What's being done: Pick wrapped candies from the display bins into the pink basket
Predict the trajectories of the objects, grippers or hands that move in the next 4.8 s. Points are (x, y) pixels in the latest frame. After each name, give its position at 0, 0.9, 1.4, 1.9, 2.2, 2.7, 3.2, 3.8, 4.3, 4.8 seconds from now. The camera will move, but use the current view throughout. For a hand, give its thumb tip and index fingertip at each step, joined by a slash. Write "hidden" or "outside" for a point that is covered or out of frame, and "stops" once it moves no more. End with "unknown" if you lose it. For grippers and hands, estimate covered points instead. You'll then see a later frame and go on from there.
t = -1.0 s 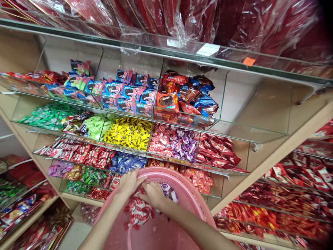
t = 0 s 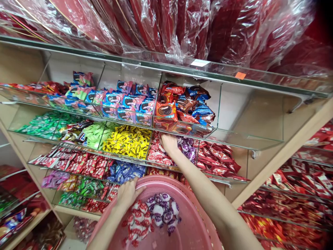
pink plastic basket: (156, 222) (156, 232) (155, 236) (155, 235) (155, 235) (154, 235) (154, 231) (154, 233) stops
red and white wrapped candy: hidden (159, 140) (148, 196) (149, 219) (149, 216) (148, 217) hidden hidden hidden hidden
right hand: (161, 138)/(163, 139) (159, 142)/(160, 138) (149, 200)/(148, 192) (152, 231)/(153, 223) (152, 227)/(153, 218) (151, 229)/(153, 220) (148, 232)/(152, 220) (151, 245)/(152, 227) outside/(153, 232) outside/(152, 224)

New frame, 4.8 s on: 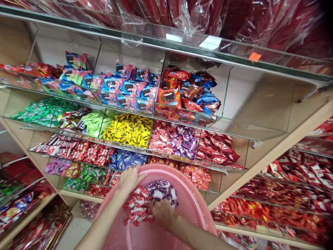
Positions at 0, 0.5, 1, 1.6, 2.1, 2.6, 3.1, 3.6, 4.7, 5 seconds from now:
red and white wrapped candy: hidden hidden (161, 142) (154, 165) (152, 201) hidden hidden hidden hidden hidden
red and white wrapped candy: hidden hidden hidden hidden hidden hidden hidden (167, 147) (148, 199) (148, 198)
right hand: (151, 228)/(152, 206) (150, 183)/(156, 178) (159, 144)/(163, 144) (156, 169)/(159, 164) (151, 214)/(155, 203) (149, 212)/(153, 203) (161, 160)/(163, 159) (165, 151)/(166, 148) (147, 203)/(150, 199) (146, 202)/(150, 198)

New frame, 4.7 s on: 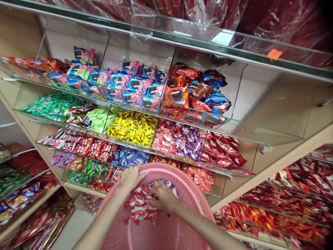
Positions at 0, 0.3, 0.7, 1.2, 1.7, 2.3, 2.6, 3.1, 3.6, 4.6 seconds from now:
red and white wrapped candy: hidden hidden hidden (158, 142) (159, 143) (153, 180) (149, 182) (145, 181) hidden hidden
right hand: (147, 202)/(151, 198) (147, 201)/(151, 196) (148, 192)/(152, 186) (156, 147)/(162, 145) (155, 144)/(162, 146) (152, 182)/(158, 182) (148, 183)/(154, 182) (144, 183)/(149, 182) (144, 181)/(147, 177) (166, 137)/(171, 137)

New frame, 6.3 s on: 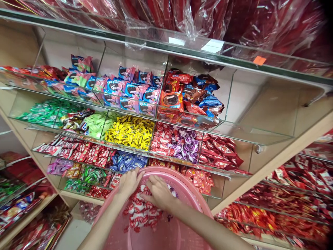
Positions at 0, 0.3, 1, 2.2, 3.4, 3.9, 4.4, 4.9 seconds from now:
red and white wrapped candy: hidden hidden (165, 140) (138, 188) hidden hidden hidden hidden
red and white wrapped candy: hidden hidden hidden hidden hidden (158, 138) (158, 138) (158, 150)
right hand: (141, 195)/(147, 188) (157, 153)/(159, 154) (162, 141)/(167, 140) (137, 191)/(141, 184) (148, 169)/(152, 166) (160, 142)/(158, 137) (158, 141)/(158, 139) (158, 154)/(157, 151)

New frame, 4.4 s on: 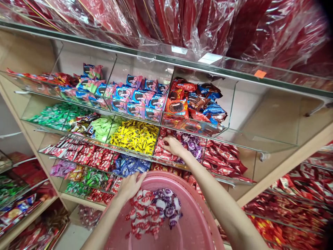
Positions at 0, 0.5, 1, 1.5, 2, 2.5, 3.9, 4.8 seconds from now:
pink plastic basket: (160, 220) (160, 225) (159, 227) (159, 226) (161, 223) (161, 224) (161, 228) (161, 228)
red and white wrapped candy: (162, 143) (163, 154) (150, 188) (147, 190) (147, 192) (147, 192) hidden hidden
red and white wrapped candy: hidden hidden hidden hidden hidden (169, 151) (144, 211) hidden
right hand: (162, 146)/(162, 143) (163, 159)/(162, 156) (152, 193)/(153, 190) (148, 194)/(147, 189) (161, 155)/(161, 154) (166, 153)/(169, 151) (147, 218)/(149, 217) (149, 218)/(148, 215)

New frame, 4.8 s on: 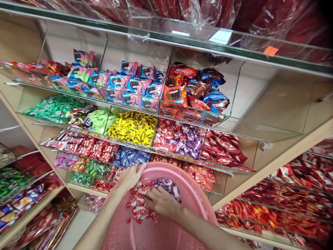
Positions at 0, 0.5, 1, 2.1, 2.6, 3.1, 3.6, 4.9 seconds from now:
red and white wrapped candy: hidden hidden hidden (168, 147) (139, 192) hidden hidden hidden
right hand: (148, 205)/(147, 202) (149, 203)/(146, 200) (156, 185)/(151, 179) (168, 148)/(166, 148) (139, 199)/(139, 199) (133, 194)/(132, 191) (130, 203)/(131, 200) (139, 196)/(140, 192)

